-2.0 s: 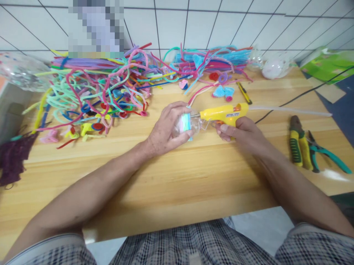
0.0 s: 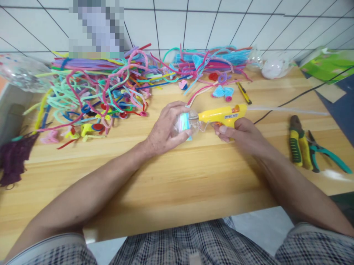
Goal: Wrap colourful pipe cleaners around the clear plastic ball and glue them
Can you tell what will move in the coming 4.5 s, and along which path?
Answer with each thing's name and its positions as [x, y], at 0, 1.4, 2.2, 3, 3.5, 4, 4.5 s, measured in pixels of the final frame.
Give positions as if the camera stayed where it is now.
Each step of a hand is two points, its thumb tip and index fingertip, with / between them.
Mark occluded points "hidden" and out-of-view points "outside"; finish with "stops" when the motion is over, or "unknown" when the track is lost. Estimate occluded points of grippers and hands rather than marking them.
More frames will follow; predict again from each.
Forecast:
right hand: [214, 128]/[222, 136] [213, 127]/[219, 134] [214, 129]/[222, 136] [212, 127]/[219, 134] [211, 126]/[217, 130] [212, 125]/[217, 130] [212, 128]/[219, 134]

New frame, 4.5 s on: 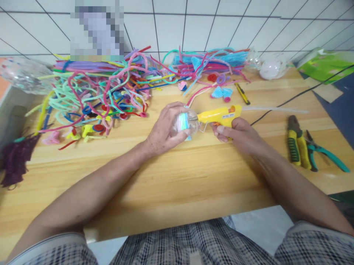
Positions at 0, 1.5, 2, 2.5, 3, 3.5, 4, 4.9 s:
yellow hot glue gun: [222, 115] [234, 105] [261, 95] [276, 90] [280, 91] stops
left hand: [190, 132]/[190, 112] [187, 131]/[189, 112] [185, 133]/[185, 116] [185, 133]/[185, 116] [188, 133]/[188, 114] [190, 131]/[191, 110] [185, 126]/[184, 107] [185, 130]/[179, 105]
right hand: [210, 128]/[218, 134] [222, 116]/[223, 119] unknown

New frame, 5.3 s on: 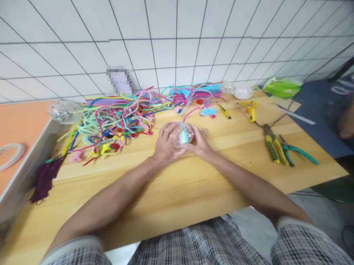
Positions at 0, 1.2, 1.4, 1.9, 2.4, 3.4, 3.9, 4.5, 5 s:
clear plastic ball wrapped with pipe cleaners: [184, 135] [176, 130] [175, 130] [175, 133] [173, 134] [176, 133] [173, 129] [169, 125] [171, 131]
left hand: [186, 143]/[183, 127] [182, 136]/[169, 119] [181, 137]/[168, 120] [182, 141]/[169, 121] [179, 139]/[167, 122] [184, 138]/[172, 121] unknown
right hand: [182, 146]/[183, 125] [193, 119]/[196, 108] [198, 129]/[199, 119] [206, 130]/[201, 132] [206, 126]/[205, 125] [206, 128]/[207, 128] unknown

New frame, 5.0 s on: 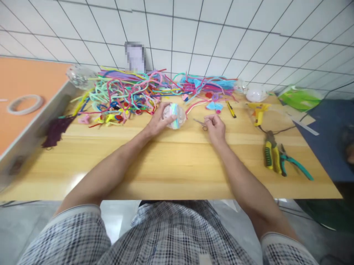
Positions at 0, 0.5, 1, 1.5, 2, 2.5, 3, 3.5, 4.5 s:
clear plastic ball wrapped with pipe cleaners: [174, 116] [171, 113] [175, 108] [177, 113] [175, 113] stops
left hand: [176, 117]/[172, 105] [165, 102]/[170, 103] [166, 90]/[180, 101] [169, 99]/[180, 108] [173, 109]/[173, 104] [174, 111]/[172, 104] [176, 116]/[173, 104] [175, 115]/[172, 104] [174, 111]/[170, 104]
right hand: [206, 119]/[205, 119] [204, 117]/[203, 119] [182, 109]/[186, 102] [180, 118]/[184, 107] [178, 121]/[182, 107] [175, 123]/[181, 107] [178, 121]/[182, 108] [183, 117]/[185, 107] [198, 101]/[197, 119]

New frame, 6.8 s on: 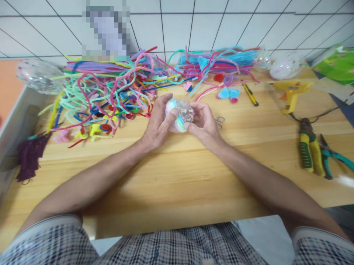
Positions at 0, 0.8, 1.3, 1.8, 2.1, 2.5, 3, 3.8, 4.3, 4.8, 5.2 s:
small metal scissors: [219, 121] [219, 121] [219, 121] [215, 115] [206, 111] [198, 118] [201, 117] [200, 120] stops
left hand: [176, 114]/[174, 96] [183, 125]/[177, 103] [185, 125]/[180, 103] [185, 125]/[181, 105] [186, 126]/[182, 105] [187, 127]/[184, 106] [187, 129]/[182, 106] [185, 128]/[181, 106] stops
right hand: [180, 125]/[189, 107] [180, 122]/[188, 106] [211, 105]/[213, 102] [215, 118]/[218, 119] [201, 116]/[201, 114] [195, 121]/[194, 122] [196, 120]/[195, 123] [192, 123]/[192, 126] [191, 123]/[190, 126] [191, 125]/[189, 128] [192, 123]/[191, 124]

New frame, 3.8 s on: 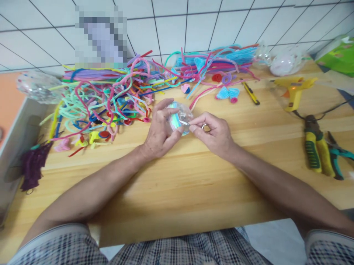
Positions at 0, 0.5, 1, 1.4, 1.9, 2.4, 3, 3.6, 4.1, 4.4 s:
small metal scissors: [196, 126] [197, 126] [197, 127] [198, 126] [198, 126] [198, 125] [197, 127] [208, 116] hidden hidden
right hand: [190, 126]/[190, 129] [189, 127]/[188, 130] [189, 129]/[187, 131] [190, 126]/[189, 127] [189, 127]/[189, 128] [189, 127]/[189, 127] [187, 129]/[188, 130] [202, 115]/[202, 117] [187, 137]/[180, 120] [186, 133]/[176, 122]

